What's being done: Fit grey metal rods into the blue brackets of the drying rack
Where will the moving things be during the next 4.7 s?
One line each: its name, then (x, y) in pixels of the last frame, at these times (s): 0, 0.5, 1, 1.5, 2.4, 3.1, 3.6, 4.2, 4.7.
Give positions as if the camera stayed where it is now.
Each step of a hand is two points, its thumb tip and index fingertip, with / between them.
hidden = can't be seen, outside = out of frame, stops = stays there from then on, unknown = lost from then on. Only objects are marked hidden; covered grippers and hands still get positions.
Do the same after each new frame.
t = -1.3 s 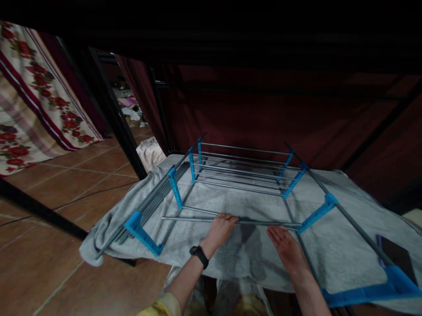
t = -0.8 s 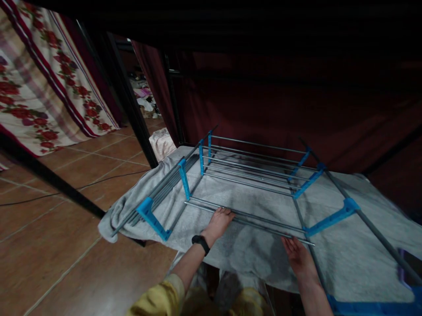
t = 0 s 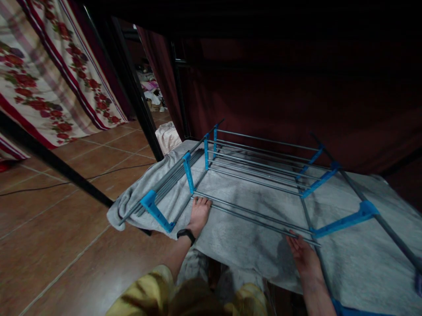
left hand: (207, 207)/(212, 206) (198, 205)/(201, 199) unknown
right hand: (296, 238)/(299, 238) (297, 235)/(299, 234) (297, 235)/(299, 235) (300, 235)/(300, 235) (298, 235)/(298, 235) (298, 235)/(298, 233) (302, 238)/(303, 239) (303, 239)/(306, 240) (310, 239)/(314, 238)

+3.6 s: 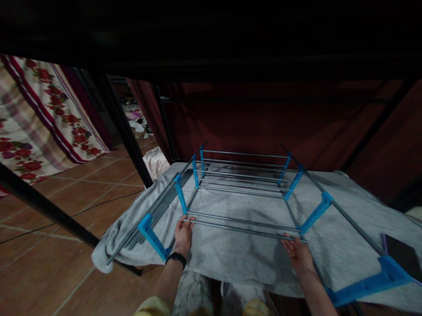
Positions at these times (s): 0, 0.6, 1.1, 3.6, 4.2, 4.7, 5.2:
grey metal rod: (242, 231) (241, 230) (242, 228) (240, 218) (240, 217) (239, 217) (236, 217)
right hand: (293, 237)/(293, 238) (293, 238)/(296, 238) (298, 236)/(302, 235) (298, 217)/(301, 221) stops

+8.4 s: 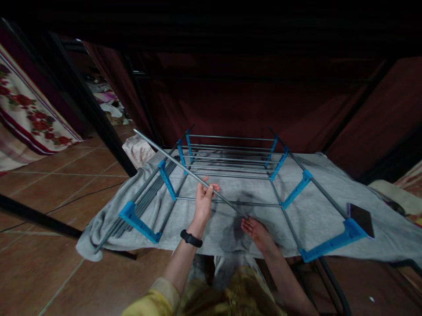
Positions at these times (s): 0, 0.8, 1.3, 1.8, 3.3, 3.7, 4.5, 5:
grey metal rod: (198, 180) (221, 201) (222, 204) stops
left hand: (213, 184)/(209, 180) (212, 204)/(221, 199) (215, 207)/(222, 204) (213, 209)/(220, 207) (198, 211)/(200, 209) (198, 211)/(200, 210) (193, 212)/(196, 208) (182, 209)/(180, 206)
right hand: (248, 219)/(247, 219) (264, 206)/(263, 202) (269, 205)/(271, 206) (270, 207)/(272, 208) (276, 205)/(276, 208) stops

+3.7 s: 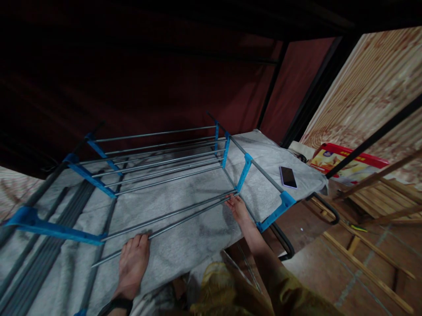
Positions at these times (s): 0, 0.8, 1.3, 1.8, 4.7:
grey metal rod: (177, 223) (176, 224) (176, 223) (183, 220) (176, 214)
left hand: (145, 243)/(149, 238) (137, 248)/(141, 240) (113, 257)/(111, 253) (101, 255)/(92, 254) (96, 235)/(95, 237)

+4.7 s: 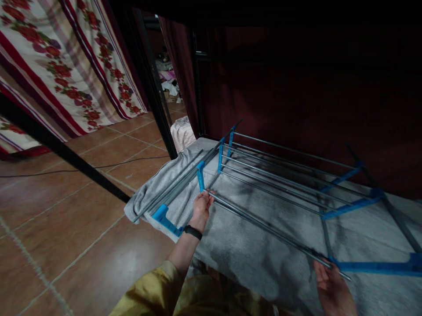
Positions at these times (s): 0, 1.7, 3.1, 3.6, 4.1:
grey metal rod: (258, 223) (258, 214) (263, 216) (259, 218) (260, 216)
right hand: (333, 268)/(331, 267) (340, 253)/(337, 252) (343, 267)/(341, 267) unknown

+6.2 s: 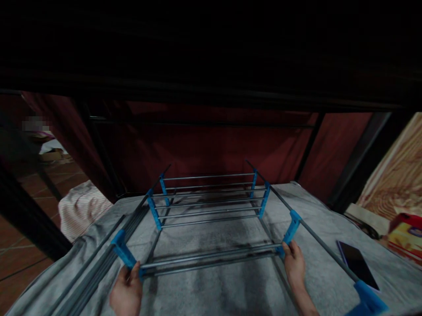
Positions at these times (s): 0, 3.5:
drying rack with blue brackets: (211, 228) (214, 243)
left hand: (138, 263)/(136, 266) outside
right hand: (284, 244)/(285, 242) (247, 311)/(244, 295)

